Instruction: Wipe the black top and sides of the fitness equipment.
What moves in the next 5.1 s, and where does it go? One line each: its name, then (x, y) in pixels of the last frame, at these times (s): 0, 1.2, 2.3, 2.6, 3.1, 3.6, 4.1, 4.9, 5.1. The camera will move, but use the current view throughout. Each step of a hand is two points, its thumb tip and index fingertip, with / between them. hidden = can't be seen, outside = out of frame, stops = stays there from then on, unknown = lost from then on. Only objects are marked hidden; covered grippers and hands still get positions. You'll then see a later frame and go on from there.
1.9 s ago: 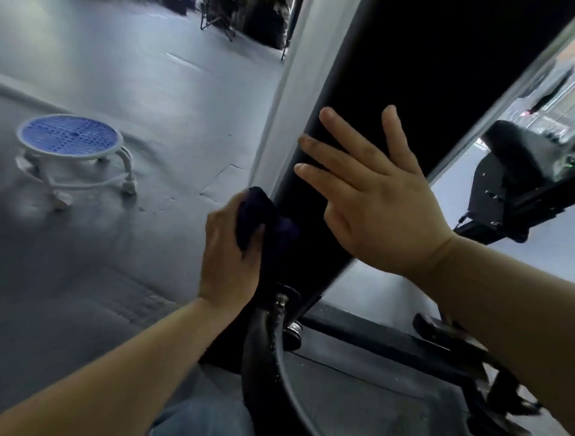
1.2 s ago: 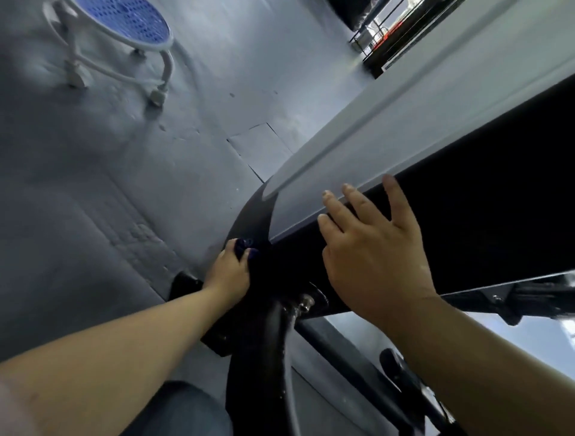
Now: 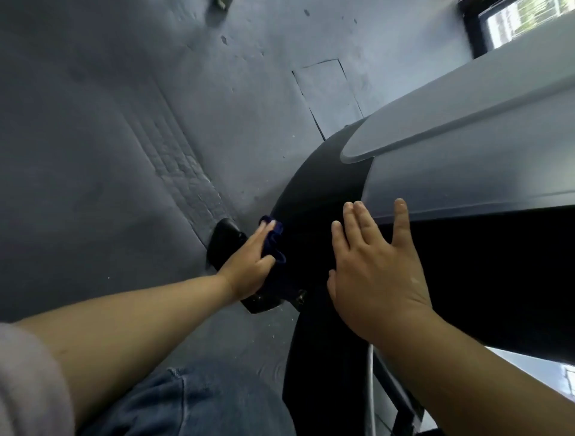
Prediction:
blue cleaning cloth: (273, 238) (271, 229) outside (469, 368) outside outside (420, 242) (287, 235) (303, 222)
left hand: (273, 255)/(274, 220) (257, 227)/(277, 210) outside outside outside (569, 210)/outside (431, 193)/(437, 212) (183, 238)/(203, 215) (159, 232)/(179, 206)
right hand: (324, 256)/(330, 204) (286, 256)/(294, 203) (547, 385)/outside (469, 365)/(492, 359) outside outside (418, 276)/(427, 244) (266, 247)/(267, 234) (293, 233)/(295, 216)

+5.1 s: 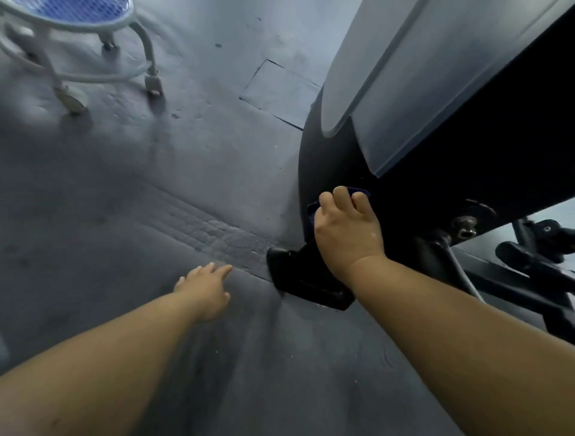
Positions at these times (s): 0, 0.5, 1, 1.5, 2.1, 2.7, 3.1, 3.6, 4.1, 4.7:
blue cleaning cloth: (331, 207) (337, 220) (325, 234) (288, 261) (255, 279) (277, 275) (337, 321) (327, 300) (323, 285) (304, 292)
left hand: (228, 291)/(229, 261) (339, 230)/(334, 216) (321, 241)/(322, 228) (283, 264)/(274, 257) (221, 298)/(226, 262) (231, 315)/(236, 272) (243, 338)/(246, 277) stops
right hand: (329, 221)/(321, 207) (358, 220)/(340, 181) (360, 229)/(348, 185) (323, 254)/(318, 214) (264, 276)/(268, 261) (281, 302)/(282, 287) (339, 324)/(351, 312) (327, 306)/(330, 289) (333, 270)/(351, 281) (315, 289)/(319, 278)

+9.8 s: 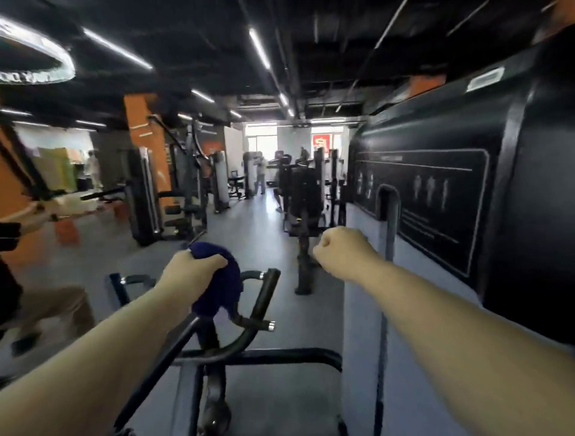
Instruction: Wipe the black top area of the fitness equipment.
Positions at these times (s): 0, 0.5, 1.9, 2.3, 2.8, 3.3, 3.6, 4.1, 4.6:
blue cleaning cloth: (218, 280) (327, 197) (520, 41) (541, 48) (554, 56) (566, 47) (560, 52) (542, 54) (520, 63)
left hand: (225, 255)/(216, 258) (334, 175)/(328, 173) (514, 51)/(536, 13) (524, 38)/(574, 25) (550, 49)/(567, 37) (560, 41)/outside (558, 37)/outside (540, 35)/(564, 26) (451, 82)/(482, 55)
right hand: (321, 249)/(328, 258) (375, 166)/(379, 174) (561, 27)/outside (532, 44)/outside (542, 53)/outside (550, 53)/outside (553, 49)/outside (497, 92)/(554, 32) (507, 65)/(544, 42)

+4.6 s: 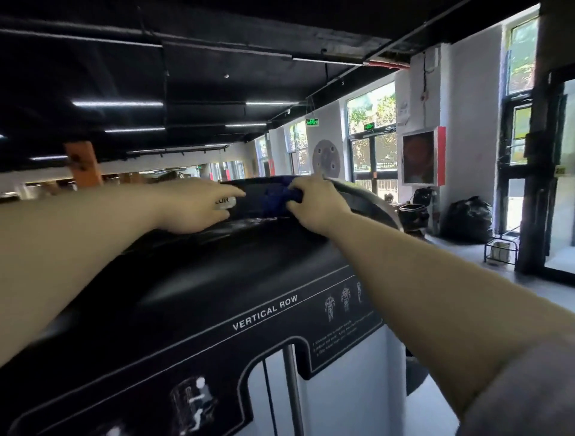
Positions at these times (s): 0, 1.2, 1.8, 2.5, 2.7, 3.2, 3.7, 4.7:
blue cleaning cloth: (282, 200) (89, 235) (32, 309) (111, 284) (185, 258) (231, 220) (213, 218) (160, 233)
left hand: (231, 209)/(246, 187) (11, 237)/(49, 218) outside (27, 295)/(48, 282) (74, 311)/(82, 296) (143, 291)/(136, 279) (142, 294)/(129, 280) (152, 318)/(131, 286)
right hand: (287, 200)/(289, 188) (86, 237)/(91, 221) (55, 321)/outside (86, 287)/(98, 274) (182, 264)/(172, 255) (223, 228)/(227, 220) (214, 219)/(201, 204) (152, 241)/(150, 245)

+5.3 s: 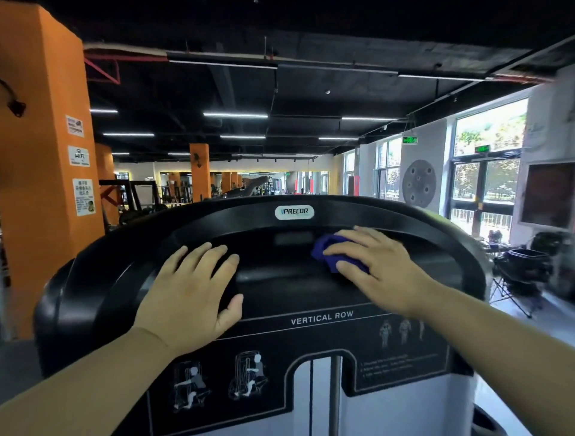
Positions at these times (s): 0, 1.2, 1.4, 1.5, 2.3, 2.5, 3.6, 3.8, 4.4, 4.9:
blue cleaning cloth: (336, 253) (354, 247) (364, 247) (359, 233) (282, 244) (218, 242) (286, 246) (270, 253) (193, 257) (287, 237)
left hand: (236, 294)/(223, 267) (283, 283)/(270, 261) (234, 280)/(221, 263) (217, 277)/(201, 261) (198, 289)/(175, 266) (201, 290)/(177, 263) (191, 283)/(178, 257) (190, 289)/(183, 263) (181, 287)/(181, 263) (290, 251)/(295, 221)
right hand: (338, 257)/(325, 245) (339, 262)/(333, 243) (370, 255)/(359, 242) (360, 227)/(359, 224) (288, 252)/(272, 239) (215, 249)/(206, 234) (301, 263)/(282, 250) (278, 276)/(257, 258) (285, 273)/(276, 245) (338, 237)/(327, 238)

